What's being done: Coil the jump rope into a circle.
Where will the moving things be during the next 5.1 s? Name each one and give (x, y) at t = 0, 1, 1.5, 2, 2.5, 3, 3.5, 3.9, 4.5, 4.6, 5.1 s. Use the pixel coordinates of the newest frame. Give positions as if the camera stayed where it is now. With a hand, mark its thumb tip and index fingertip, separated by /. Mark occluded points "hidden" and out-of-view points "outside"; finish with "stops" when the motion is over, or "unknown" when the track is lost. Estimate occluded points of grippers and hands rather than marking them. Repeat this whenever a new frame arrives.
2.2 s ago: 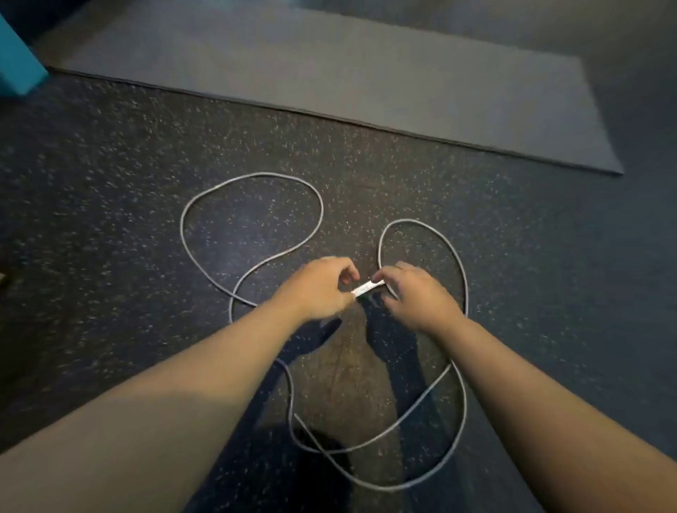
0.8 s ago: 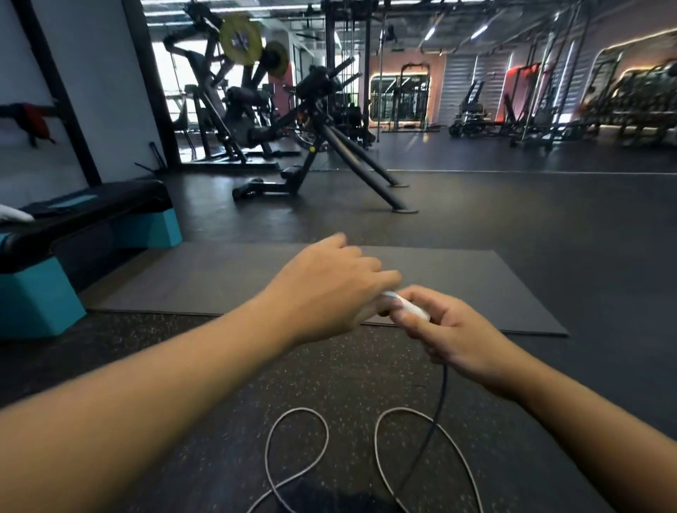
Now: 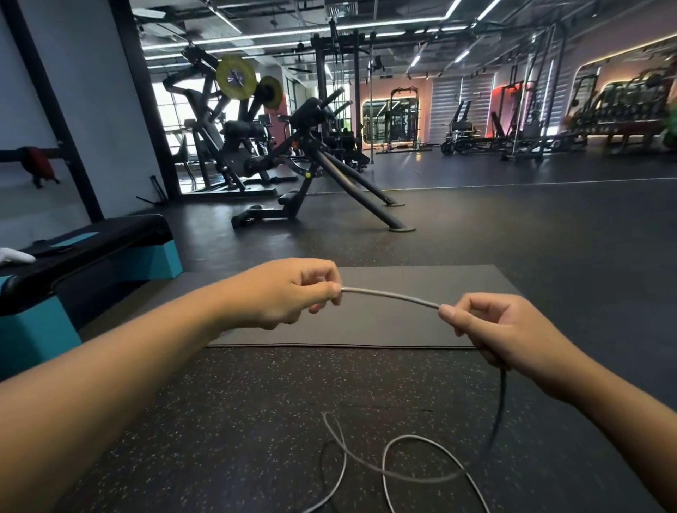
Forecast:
gray jump rope with white handles: (394, 295) (340, 275) (341, 322) (336, 274) (347, 230) (356, 288) (379, 316) (392, 223) (385, 222) (391, 226) (384, 237)
left hand: (340, 284)/(340, 302) (261, 212)/(274, 207) (401, 280)/(378, 304) (314, 189)/(344, 222) (269, 196)/(309, 196) (353, 182)/(362, 200) (439, 240)/(402, 283) (331, 138)/(334, 181) (300, 199)/(330, 225) (303, 212)/(334, 235) (315, 237)/(337, 251)
right hand: (442, 313)/(467, 343) (368, 289)/(360, 315) (381, 298)/(401, 311) (452, 275)/(471, 309) (400, 283)/(380, 297) (422, 267)/(421, 295) (423, 271)/(421, 295) (447, 277)/(421, 301) (399, 260)/(379, 247) (417, 245)/(389, 250) (431, 241)/(396, 251)

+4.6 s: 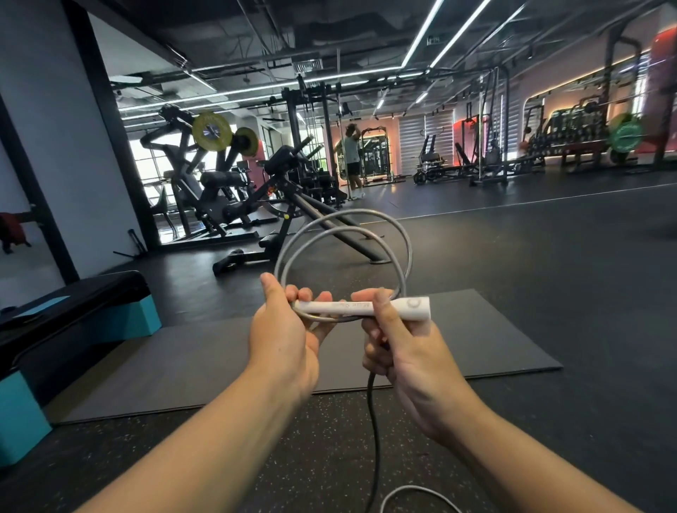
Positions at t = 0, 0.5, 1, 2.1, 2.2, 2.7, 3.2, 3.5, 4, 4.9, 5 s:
gray jump rope with white handles: (347, 280) (343, 290) (357, 324) (326, 285) (334, 281) (344, 294) (328, 341) (332, 342) (333, 334) (343, 285) (341, 291)
left hand: (263, 272)/(294, 292) (277, 295)/(301, 306) (357, 257)/(356, 214) (285, 238)/(297, 278) (292, 245)/(305, 279) (330, 304)/(318, 294) (365, 272)/(360, 241) (379, 271)/(357, 313) (357, 247)/(319, 282) (268, 249)/(293, 287) (265, 246)/(278, 264)
right hand: (371, 298)/(348, 303) (385, 292)/(357, 302) (351, 306)/(364, 324) (412, 285)/(385, 311) (390, 303)/(368, 307) (380, 283)/(389, 323) (343, 294)/(365, 325) (340, 296)/(352, 320) (395, 300)/(405, 339) (364, 268)/(356, 300) (364, 261)/(368, 295)

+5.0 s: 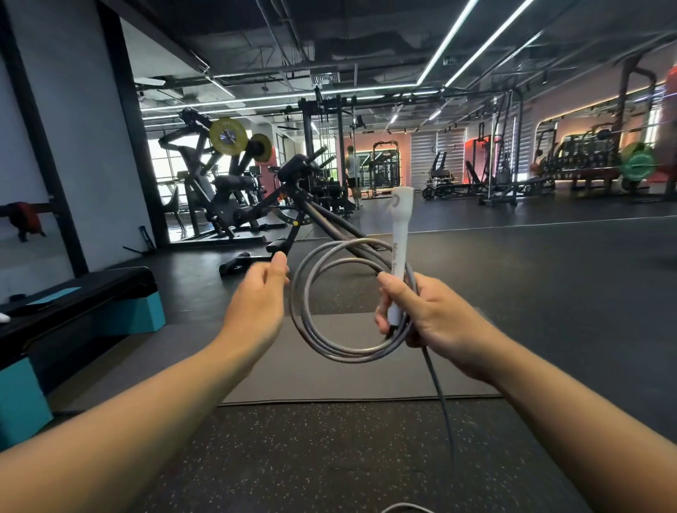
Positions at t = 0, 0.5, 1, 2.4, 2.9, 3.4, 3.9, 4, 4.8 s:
gray jump rope with white handles: (354, 300) (345, 323) (364, 347) (351, 247) (366, 322) (388, 364) (370, 338) (371, 337) (308, 324)
left hand: (283, 253)/(294, 271) (377, 285)/(377, 260) (370, 305)/(359, 323) (357, 270)/(373, 276) (392, 280)/(438, 184) (381, 320)/(370, 306) (371, 307)/(375, 305) (392, 303)/(383, 318) (318, 272)/(287, 308)
right hand: (378, 274)/(380, 306) (356, 289)/(381, 310) (365, 308)/(381, 314) (371, 262)/(366, 278) (374, 289)/(381, 311) (375, 325)/(383, 326) (378, 312)/(394, 317) (383, 314)/(386, 320) (451, 283)/(504, 298)

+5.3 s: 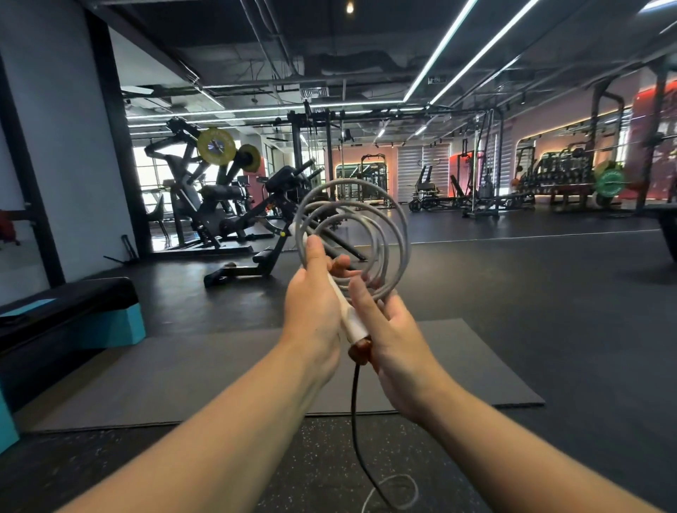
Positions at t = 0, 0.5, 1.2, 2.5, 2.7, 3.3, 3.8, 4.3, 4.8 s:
gray jump rope with white handles: (351, 249) (350, 257) (359, 362) (352, 284) (346, 292) (349, 320) (353, 332) (321, 330) (325, 265)
left hand: (321, 235)/(348, 261) (342, 264)/(335, 277) (404, 306)/(379, 325) (308, 224)/(320, 230) (298, 241)/(318, 242) (272, 240)/(274, 220) (368, 326)/(349, 326) (327, 291)/(311, 317) (293, 247)/(318, 268)
right hand: (349, 282)/(339, 279) (368, 275)/(365, 298) (372, 343)/(383, 286) (367, 298)/(363, 310) (369, 295)/(366, 313) (373, 296)/(373, 310) (359, 307)/(368, 308) (420, 293)/(457, 314) (360, 307)/(334, 295)

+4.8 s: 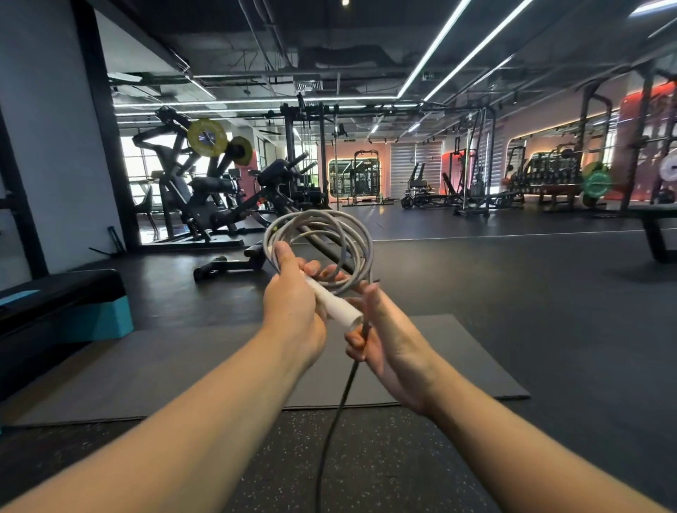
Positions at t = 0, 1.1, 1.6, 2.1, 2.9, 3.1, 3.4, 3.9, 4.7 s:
gray jump rope with white handles: (319, 256) (322, 320) (352, 358) (365, 347) (324, 229) (349, 230) (340, 238) (292, 328) (280, 330)
left hand: (288, 237)/(313, 259) (390, 228)/(380, 194) (363, 255)/(352, 323) (373, 303)/(348, 325) (295, 218)/(310, 243) (311, 218)/(338, 239) (324, 245)/(334, 261) (314, 310)/(324, 297) (322, 255)/(305, 302)
right hand: (355, 296)/(329, 286) (326, 294)/(347, 297) (327, 327)/(333, 314) (350, 319)/(355, 311) (353, 253)/(343, 256) (329, 248)/(353, 242) (350, 254)/(340, 249) (321, 304)/(320, 309) (344, 282)/(349, 287)

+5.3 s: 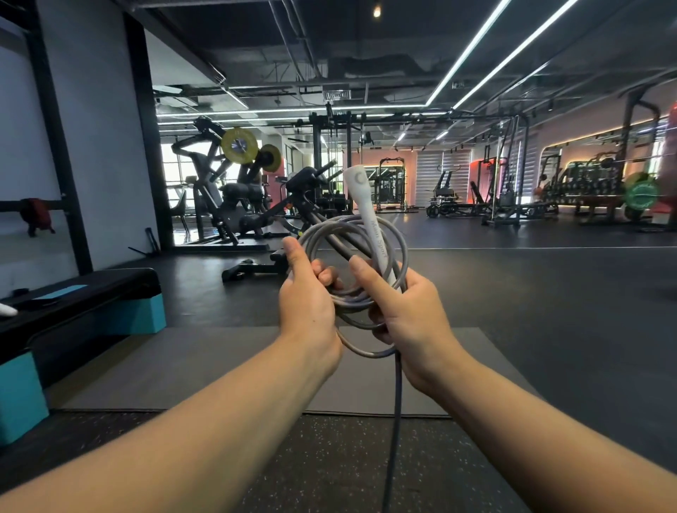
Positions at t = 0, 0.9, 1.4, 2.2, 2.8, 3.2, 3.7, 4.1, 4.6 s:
gray jump rope with white handles: (355, 273) (351, 281) (355, 335) (337, 262) (332, 219) (360, 235) (362, 313) (387, 338) (378, 346)
left hand: (291, 233)/(322, 269) (336, 283)/(282, 236) (362, 324)/(387, 308) (297, 188)/(308, 245) (268, 201)/(317, 245) (312, 223)/(335, 250) (442, 229)/(419, 243) (413, 281)/(391, 283) (398, 300)/(379, 309)
right hand: (353, 265)/(362, 277) (356, 286)/(349, 313) (371, 316)/(373, 327) (408, 243)/(407, 278) (354, 277)/(335, 256) (374, 251)/(362, 269) (364, 290)/(369, 274) (364, 310)/(385, 305) (376, 319)/(370, 275)

